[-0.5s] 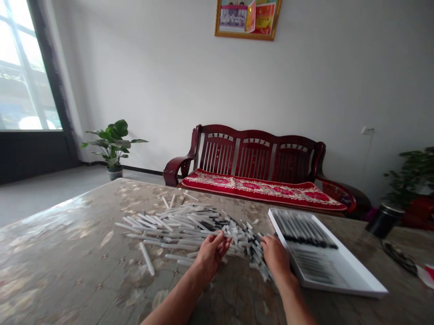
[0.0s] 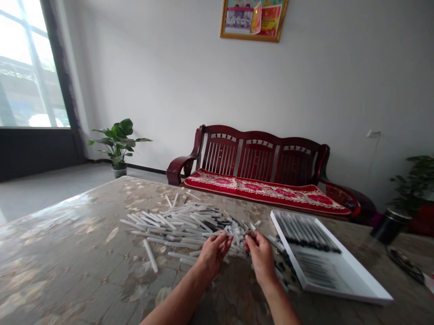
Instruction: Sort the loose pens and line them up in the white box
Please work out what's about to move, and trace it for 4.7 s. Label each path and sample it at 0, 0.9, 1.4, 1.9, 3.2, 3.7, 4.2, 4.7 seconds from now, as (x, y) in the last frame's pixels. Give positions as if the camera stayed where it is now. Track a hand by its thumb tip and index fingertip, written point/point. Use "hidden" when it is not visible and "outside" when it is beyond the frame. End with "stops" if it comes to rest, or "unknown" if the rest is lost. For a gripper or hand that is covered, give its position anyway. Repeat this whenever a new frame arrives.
translucent pen barrel: (218, 235) (220, 235) (221, 236) (225, 237) (227, 239) (227, 238) (228, 239) (232, 258)
small pen tip: (247, 235) (239, 237) (238, 238) (241, 240) hidden hidden hidden hidden
left hand: (227, 232)/(222, 233) (230, 235)/(226, 234) (232, 235)/(227, 236) (235, 238)/(229, 238) (235, 239)/(231, 239) (235, 237)/(230, 238) (236, 239)/(232, 239) (239, 243)/(242, 264)
right hand: (247, 235)/(245, 234) (241, 237)/(240, 237) (240, 237)/(239, 237) (243, 238)/(241, 245) (244, 238)/(240, 249) (241, 239)/(240, 250) (243, 236)/(243, 253) (251, 234)/(251, 251)

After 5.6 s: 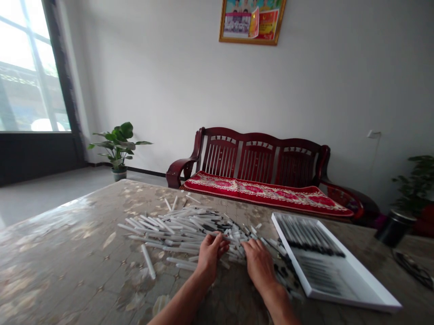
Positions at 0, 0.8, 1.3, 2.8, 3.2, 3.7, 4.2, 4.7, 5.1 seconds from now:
translucent pen barrel: (218, 237) (220, 238) (224, 240) (311, 247) (308, 253) hidden hidden hidden hidden
translucent pen barrel: hidden hidden hidden hidden hidden hidden hidden (217, 231) (205, 230)
left hand: (224, 232)/(220, 236) (225, 233)/(220, 236) (229, 237)/(224, 238) (226, 234)/(221, 232) (224, 234)/(220, 232) (208, 225)/(206, 225) unknown
right hand: (250, 250)/(241, 249) (246, 239)/(248, 239) (242, 241)/(246, 242) (327, 254)/(319, 250) (322, 257)/(312, 252) (294, 241)/(287, 239) (223, 255)/(217, 254) (232, 226)/(232, 226) (221, 252)/(220, 244)

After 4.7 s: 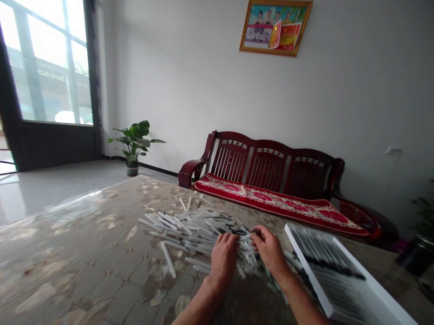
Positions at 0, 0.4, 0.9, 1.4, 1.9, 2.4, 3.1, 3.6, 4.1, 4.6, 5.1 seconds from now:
translucent pen barrel: (234, 236) (223, 233) (222, 234) (226, 237) (228, 237) (243, 245) (239, 247) (240, 247) (239, 247) (239, 246) (242, 247)
small pen tip: hidden hidden hidden hidden hidden hidden (294, 273) (268, 254) (259, 252) stops
left hand: (236, 244)/(241, 240) (227, 230)/(227, 234) (223, 227)/(223, 234) (227, 232)/(228, 237) (228, 233)/(228, 237) (250, 243)/(245, 248) (246, 243)/(241, 247) (247, 245)/(244, 247) (248, 245)/(245, 247) (250, 248)/(245, 247) (253, 248)/(247, 248)
right hand: (251, 233)/(251, 232) (237, 258)/(235, 249) (254, 245)/(249, 246) (256, 251)/(249, 249) (258, 252)/(250, 250) (258, 255)/(252, 244) (295, 274)/(295, 279) (272, 257)/(267, 255) (261, 254)/(258, 253) (260, 253)/(258, 251) (262, 252)/(259, 257)

